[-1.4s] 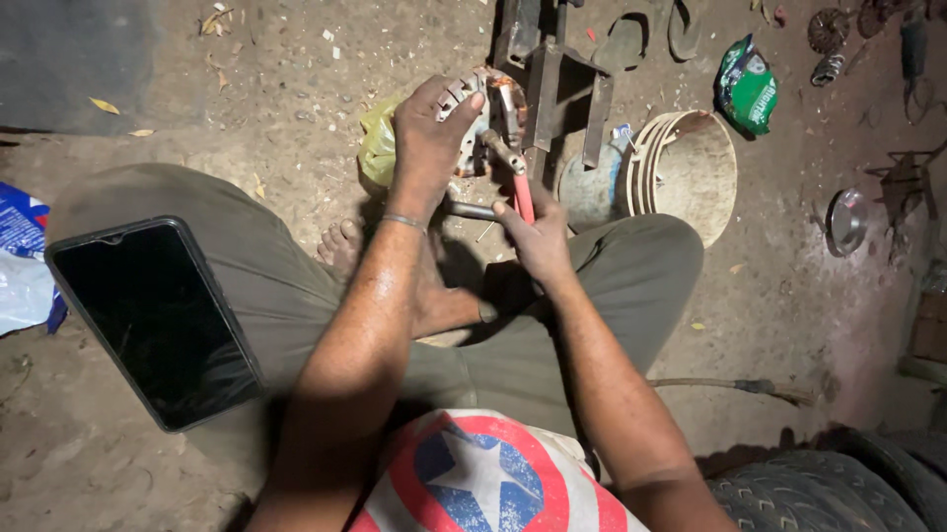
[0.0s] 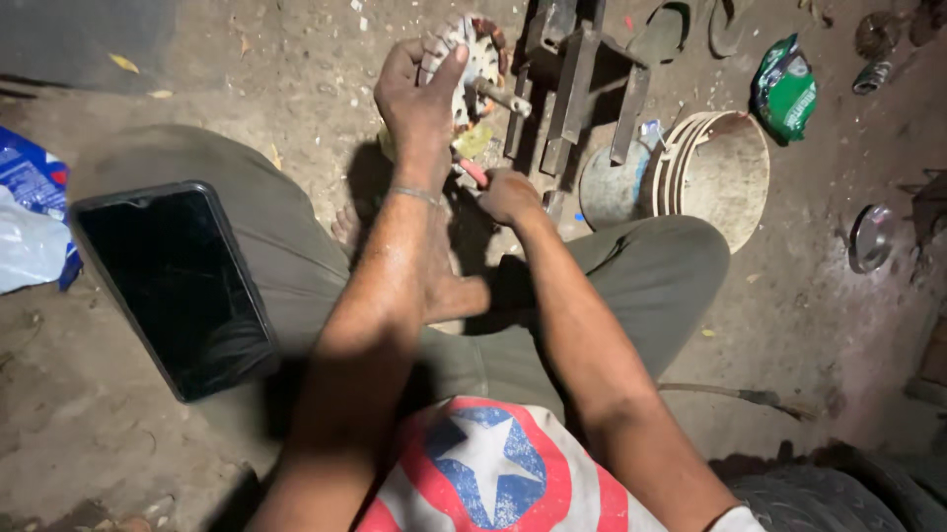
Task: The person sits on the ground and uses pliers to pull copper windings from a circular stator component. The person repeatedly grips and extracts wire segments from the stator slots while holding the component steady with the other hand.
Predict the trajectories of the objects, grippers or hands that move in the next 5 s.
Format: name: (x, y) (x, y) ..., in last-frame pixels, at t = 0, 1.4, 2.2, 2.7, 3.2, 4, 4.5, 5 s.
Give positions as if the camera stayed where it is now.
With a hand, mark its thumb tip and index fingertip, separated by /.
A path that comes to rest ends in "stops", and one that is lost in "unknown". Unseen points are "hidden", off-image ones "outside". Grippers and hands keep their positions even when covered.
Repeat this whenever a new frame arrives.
round metal stator with shaft: (463, 74) (506, 94) (509, 117) (494, 92) (418, 60) (458, 72) (494, 72) (503, 83)
red-handled pliers: (466, 167) (554, 174) (554, 152) (569, 179) (479, 163) (547, 156) (542, 152) (547, 165)
copper wire bundle: hidden (545, 86) (538, 74) (574, 95) (446, 118) hidden hidden hidden
left hand: (460, 52)/(440, 46) (516, 111)/(526, 87) (511, 83)/(500, 81) (467, 61)/(450, 56) (382, 35)/(386, 42) (450, 53)/(439, 36) (487, 77)/(480, 55) (507, 102)/(501, 66)
right hand: (482, 194)/(482, 181) (555, 225)/(533, 215) (541, 196)/(560, 182) (529, 208)/(537, 200) (485, 200)/(503, 197) (537, 207)/(538, 199) (553, 218)/(519, 188) (550, 222)/(537, 224)

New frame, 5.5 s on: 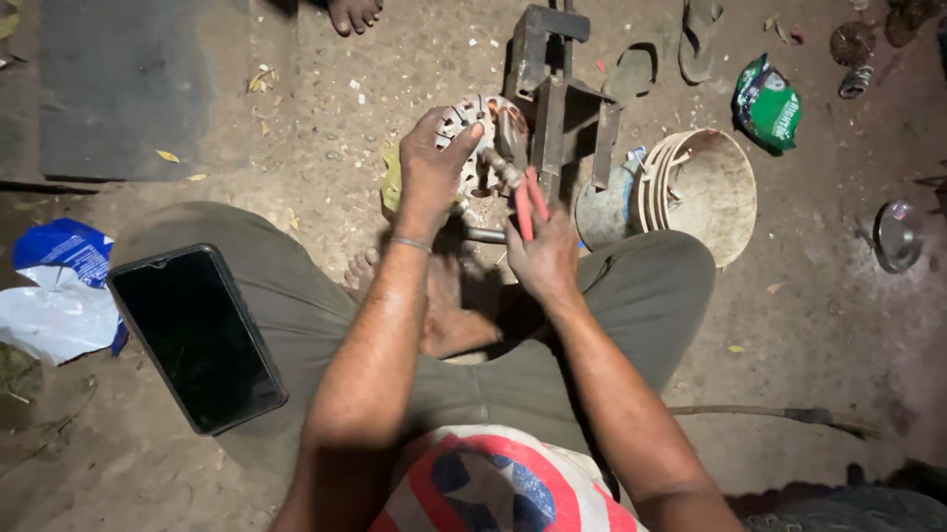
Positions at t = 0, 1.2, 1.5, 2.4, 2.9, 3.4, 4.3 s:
round metal stator with shaft: (479, 145) (422, 129) (418, 124) (461, 128) (473, 137) (472, 148) (429, 132)
red-handled pliers: (524, 177) (452, 203) (456, 217) (520, 195) (522, 191) (521, 182) (564, 169)
copper wire bundle: hidden hidden hidden (503, 120) (501, 110) (501, 109) (585, 86)
left hand: (482, 131)/(468, 112) (405, 108)/(397, 104) (401, 103)/(395, 102) (468, 130)/(450, 119) (479, 131)/(466, 103) (477, 125)/(472, 111) (402, 108)/(395, 110)
right hand: (509, 229)/(524, 216) (459, 235)/(469, 229) (466, 240)/(473, 239) (549, 246)/(512, 240) (504, 235)/(515, 247) (509, 221)/(527, 203) (539, 215)/(530, 218)

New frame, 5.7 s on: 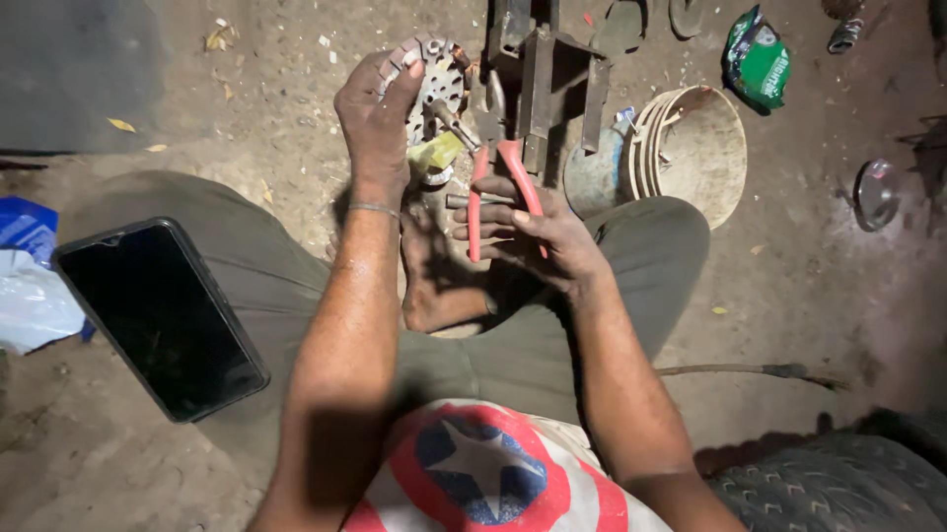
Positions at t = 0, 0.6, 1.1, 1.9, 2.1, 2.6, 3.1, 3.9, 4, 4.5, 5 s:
round metal stator with shaft: (428, 93) (437, 95) (440, 100) (405, 75) (389, 71) (414, 79) (437, 87) (457, 106) (460, 108) (468, 117) (391, 84)
red-handled pliers: (496, 149) (507, 163) (495, 155) (519, 137) (463, 191) (436, 187) (503, 177) (508, 170) (512, 166) (514, 164) (480, 183)
copper wire bundle: hidden hidden hidden hidden hidden hidden hidden (492, 83) (492, 78) (497, 73) (449, 124)
left hand: (419, 67)/(413, 54) (438, 98)/(431, 77) (448, 99)/(436, 74) (373, 62)/(377, 46) (354, 57)/(345, 42) (383, 63)/(379, 48) (409, 67)/(407, 46) (460, 100)/(452, 78) (462, 93)/(453, 79) (455, 88)/(451, 81) (355, 57)/(356, 50)
right hand: (517, 220)/(483, 184) (539, 218)/(510, 214) (486, 203)/(477, 207) (494, 181)/(491, 192) (463, 224)/(477, 221) (445, 211)/(453, 206) (505, 246)/(490, 210) (505, 221)/(503, 234) (496, 209)/(506, 218) (491, 201)/(498, 212) (474, 213)/(480, 221)

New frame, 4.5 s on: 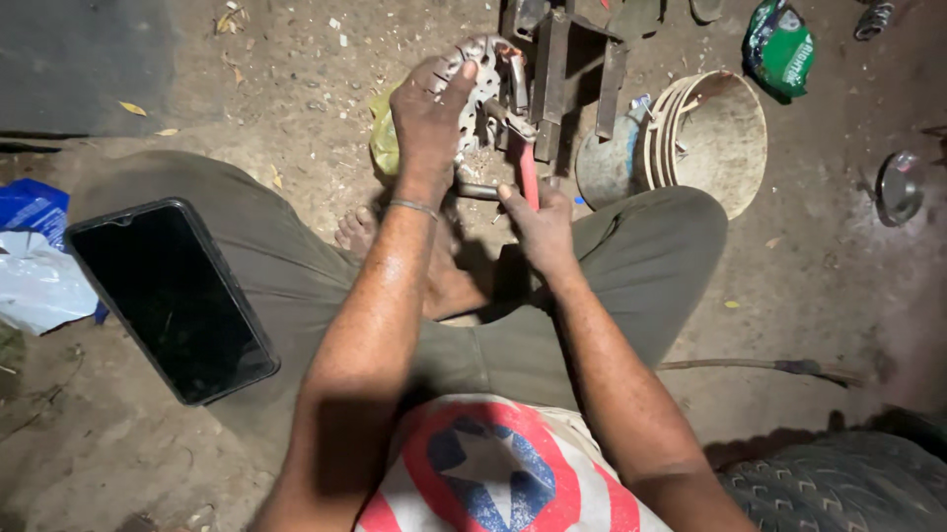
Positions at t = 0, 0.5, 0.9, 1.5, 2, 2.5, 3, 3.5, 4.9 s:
round metal stator with shaft: (481, 100) (402, 65) (408, 68) (447, 66) (455, 80) (472, 94) (480, 99) (427, 87) (440, 75)
red-handled pliers: (527, 149) (491, 169) (436, 160) (491, 172) (519, 152) (521, 148) (526, 144) (573, 136) (555, 137)
copper wire bundle: (511, 55) (461, 108) hidden hidden hidden hidden hidden hidden hidden
copper wire bundle: hidden hidden hidden hidden (500, 55) (510, 61) (516, 55) (598, 31) hidden
left hand: (468, 69)/(463, 63) (366, 37)/(367, 30) (376, 45)/(378, 40) (434, 40)/(425, 26) (443, 58)/(434, 62) (476, 78)/(463, 55) (480, 77)/(463, 63) (399, 65)/(397, 60) (431, 39)/(422, 31)
right hand: (502, 188)/(509, 199) (484, 200)/(490, 209) (425, 182)/(442, 182) (499, 213)/(490, 213) (548, 214)/(502, 203) (503, 201)/(517, 211) (508, 192)/(518, 195) (556, 192)/(536, 213) (537, 190)/(556, 157)

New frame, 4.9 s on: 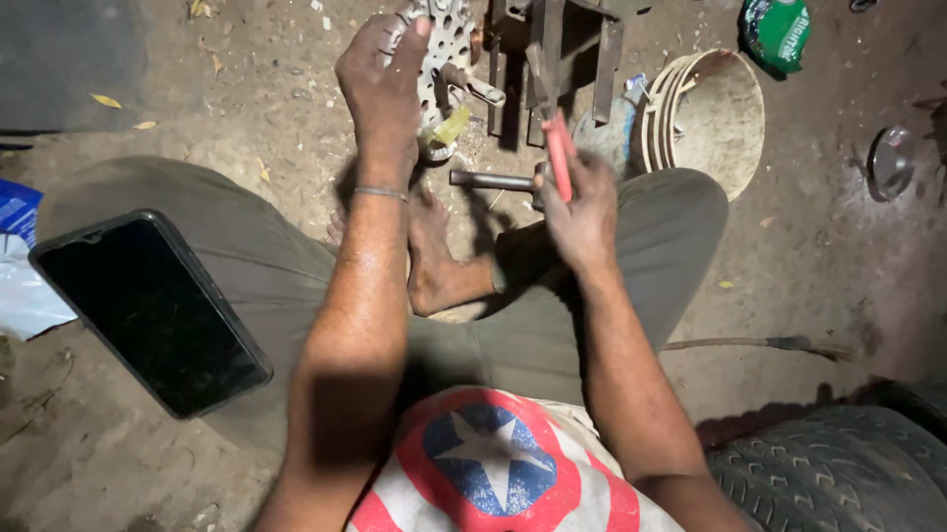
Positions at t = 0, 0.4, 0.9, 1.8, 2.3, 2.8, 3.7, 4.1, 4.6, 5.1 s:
round metal stator with shaft: (432, 62) (433, 81) (391, 54) (394, 47) (429, 53) (436, 59) (452, 75) (470, 88) (467, 88) (424, 81)
red-handled pliers: (552, 124) (521, 119) (502, 141) (455, 122) (517, 129) (518, 142) (518, 153) (514, 130) (511, 128) (534, 124)
copper wire bundle: hidden hidden hidden hidden (484, 37) (494, 40) (497, 51) (495, 38) (497, 36) (547, 32)
left hand: (421, 24)/(412, 15) (443, 49)/(423, 41) (379, 26)/(367, 19) (364, 14)/(368, 13) (396, 25)/(402, 4) (408, 34)/(414, 9) (457, 78)/(456, 42) (476, 57)/(457, 35) (459, 56)/(441, 39) (395, 54)/(378, 59)
right hand: (534, 179)/(553, 144) (528, 180)/(538, 135) (504, 189)/(517, 188) (453, 154)/(456, 155) (555, 197)/(497, 170) (551, 195)/(511, 204) (538, 206)/(508, 216) (500, 169)/(519, 163) (495, 172)/(501, 183) (508, 163)/(525, 165)

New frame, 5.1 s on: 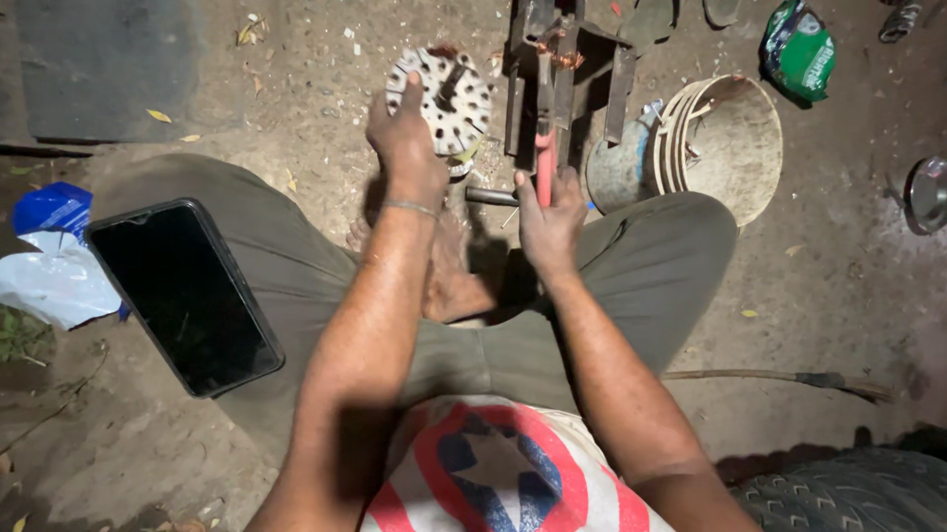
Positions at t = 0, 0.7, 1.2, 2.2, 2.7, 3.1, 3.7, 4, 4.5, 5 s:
round metal stator with shaft: (441, 100) (400, 83) (422, 68) (469, 95) (458, 112) (484, 101) (460, 110) (438, 104) (442, 96) (470, 87)
red-handled pliers: (545, 142) (441, 160) (488, 162) (530, 158) (510, 152) (514, 135) (506, 138) (488, 119) (500, 137) (500, 127)
copper wire bundle: hidden hidden (444, 20) (511, 83) (492, 61) (502, 51) (489, 76) (459, 64) (484, 51) (496, 30)
left hand: (414, 75)/(400, 80) (374, 60)/(370, 59) (411, 42)/(400, 40) (477, 84)/(461, 86) (459, 77)/(443, 75) (458, 74)/(431, 74) (451, 75)/(441, 71) (421, 68)/(419, 72) (445, 67)/(427, 58) (446, 54)/(434, 39)
right hand: (518, 178)/(535, 180) (438, 187)/(457, 182) (497, 198)/(505, 201) (566, 210)/(525, 203) (504, 190)/(519, 189) (518, 184)/(512, 205) (501, 188)/(519, 179) (513, 169)/(515, 155) (491, 163)/(514, 143) (521, 165)/(472, 170)

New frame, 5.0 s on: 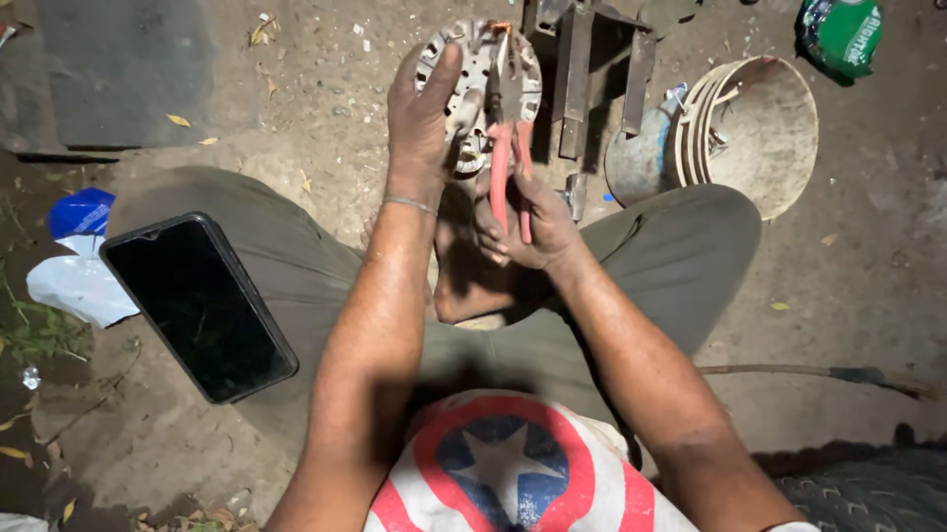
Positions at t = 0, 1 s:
round metal stator with shaft: (478, 84) (459, 107)
red-handled pliers: (507, 127) (498, 151)
left hand: (452, 52)/(440, 36) (457, 83)/(431, 82)
right hand: (530, 167)/(480, 172) (488, 176)/(488, 193)

